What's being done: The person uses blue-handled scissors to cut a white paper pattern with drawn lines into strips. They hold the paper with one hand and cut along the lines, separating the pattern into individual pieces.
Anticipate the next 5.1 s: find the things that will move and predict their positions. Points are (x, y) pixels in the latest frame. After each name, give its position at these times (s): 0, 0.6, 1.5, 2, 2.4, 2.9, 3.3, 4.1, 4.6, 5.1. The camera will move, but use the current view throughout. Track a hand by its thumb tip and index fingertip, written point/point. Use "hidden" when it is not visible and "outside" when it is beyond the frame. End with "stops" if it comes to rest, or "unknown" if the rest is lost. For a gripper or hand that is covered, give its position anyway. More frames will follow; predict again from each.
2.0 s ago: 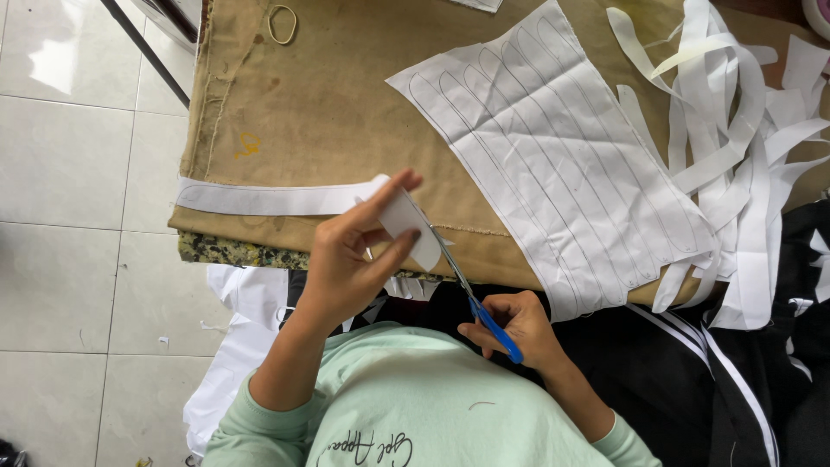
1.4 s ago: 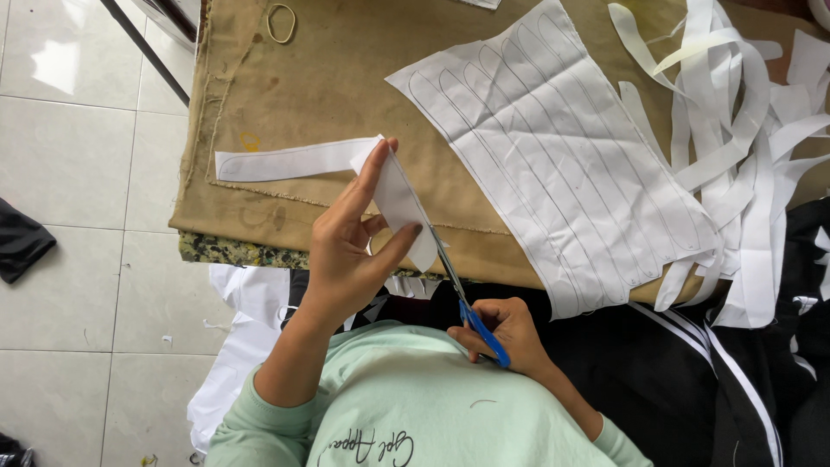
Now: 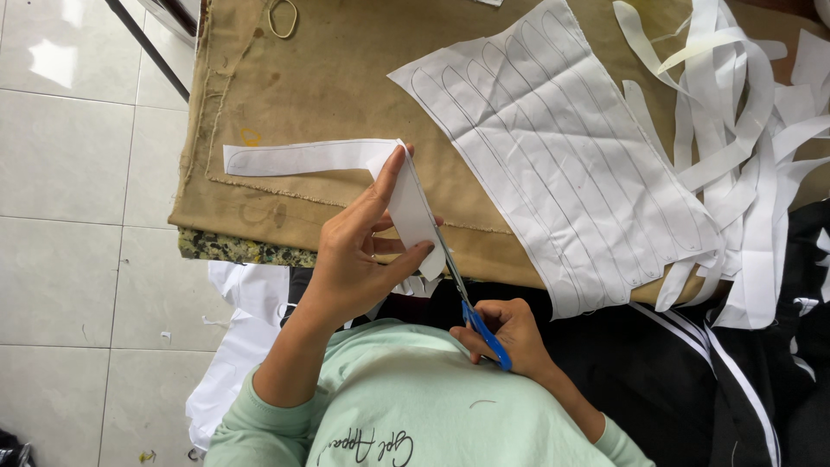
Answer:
white strip with drawn outline: (383, 153) (397, 162) (396, 162) (404, 172) (398, 168) (388, 145) (387, 143) (402, 157) stops
left hand: (427, 246)/(396, 151) (439, 254)/(410, 162) (437, 255)/(409, 164) (446, 264)/(423, 175) (447, 263)/(408, 165) (411, 219)/(386, 155) (428, 229)/(399, 162) (435, 243)/(411, 175) stops

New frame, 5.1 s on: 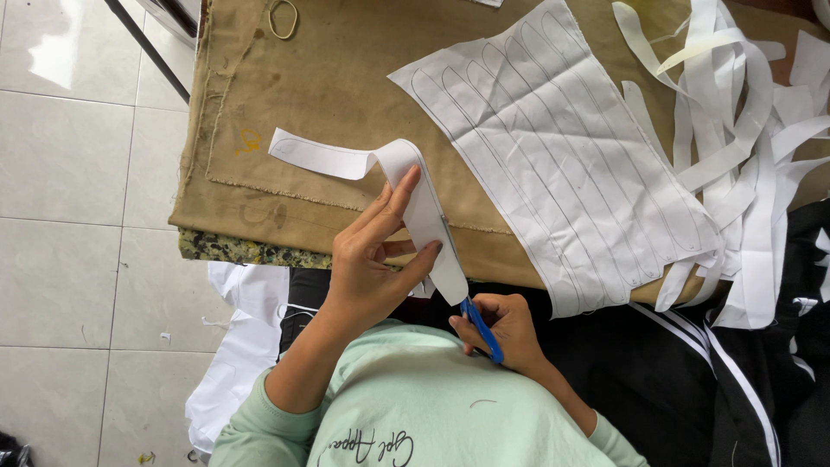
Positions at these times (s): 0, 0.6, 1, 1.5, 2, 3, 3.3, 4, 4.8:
blue-handled scissors: (468, 305) (476, 315) (476, 315) (483, 323) (481, 322) (481, 323) (482, 323) (484, 336) (469, 313)
white strip with drawn outline: (401, 157) (410, 164) (411, 166) (423, 175) (423, 175) (426, 181) (426, 183) (407, 202) (414, 207)
left hand: (432, 245)/(412, 176) (440, 250)/(422, 180) (442, 253)/(424, 184) (452, 262)/(438, 193) (449, 263)/(436, 194) (451, 265)/(439, 198) (453, 267)/(437, 198) (425, 224)/(388, 149) (431, 231)/(397, 153)

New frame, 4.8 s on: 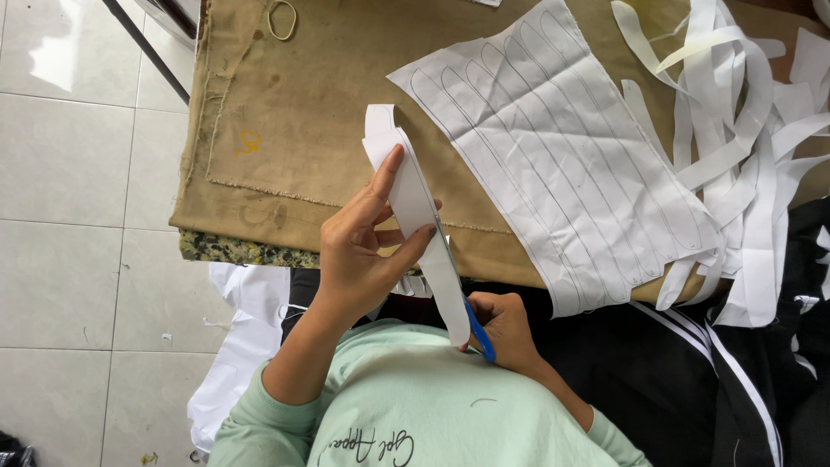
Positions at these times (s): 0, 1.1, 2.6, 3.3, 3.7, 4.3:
white strip with drawn outline: (414, 208) (428, 221) (441, 240) (448, 247) stops
left hand: (431, 231)/(396, 153) (445, 244)/(417, 168) (452, 261)/(434, 189) (458, 269)/(442, 201) (457, 270)/(446, 205) (460, 273)/(441, 199)
right hand: (439, 325)/(463, 332) (439, 313)/(461, 325) (443, 310)/(463, 326) (448, 310)/(460, 326) (448, 313)/(462, 326) (440, 327)/(463, 329)

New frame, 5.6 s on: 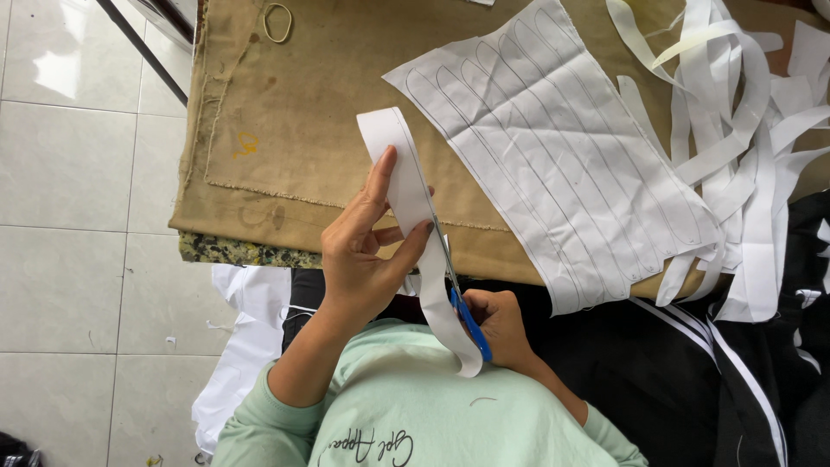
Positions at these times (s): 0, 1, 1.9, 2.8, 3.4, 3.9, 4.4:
white strip with drawn outline: (419, 218) (419, 223) (427, 257) (434, 253) (433, 258) (439, 264) (439, 263)
left hand: (429, 227)/(391, 157) (431, 232)/(393, 166) (419, 218)/(413, 169) (432, 228)/(404, 164) (438, 231)/(410, 164) (445, 238)/(420, 175) (442, 240)/(421, 176)

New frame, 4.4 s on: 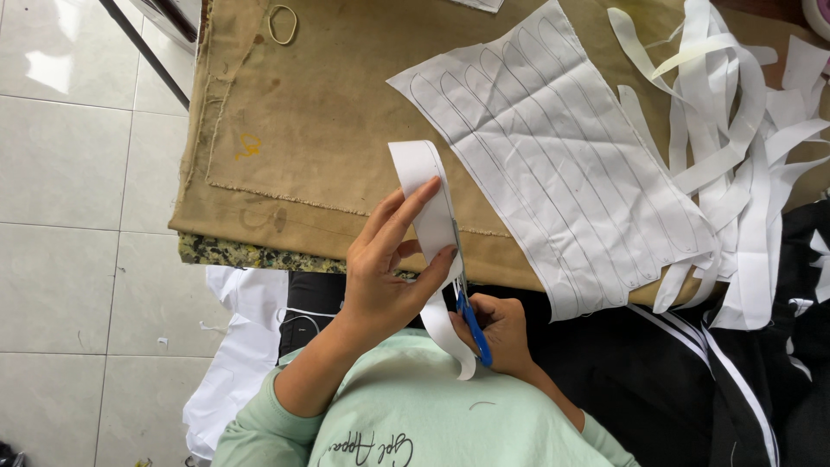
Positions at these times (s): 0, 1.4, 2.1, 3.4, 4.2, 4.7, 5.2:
white strip with drawn outline: (446, 270) (451, 255) (454, 257) (428, 211) (437, 221) (440, 225) (445, 229)
left hand: (449, 246)/(430, 182) (461, 262)/(449, 204) (463, 269)/(454, 211) (435, 219)/(424, 165) (448, 236)/(433, 179) (452, 237)/(440, 181) (456, 242)/(446, 188)

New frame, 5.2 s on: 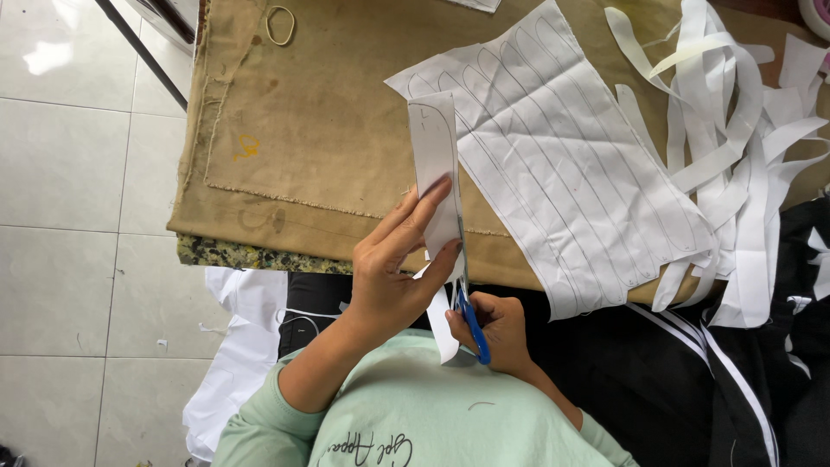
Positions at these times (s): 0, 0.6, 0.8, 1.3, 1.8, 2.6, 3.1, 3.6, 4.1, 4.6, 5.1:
blue-handled scissors: (464, 300) (466, 298) (466, 299) (467, 298) (471, 301) (472, 301) (464, 304) (469, 310) stops
white strip with drawn outline: (444, 228) (452, 233) (451, 233) (458, 241) (463, 246) (465, 250) (456, 270) (464, 276) (464, 279) stops
left hand: (454, 242)/(444, 188) (463, 246)/(454, 192) (463, 248)/(453, 195) (468, 254)/(462, 203) (477, 259)/(469, 208) (478, 264)/(469, 212) (455, 236)/(438, 180) (461, 243)/(445, 186) (461, 246)/(445, 190) (460, 247)/(446, 192) (462, 254)/(452, 202)

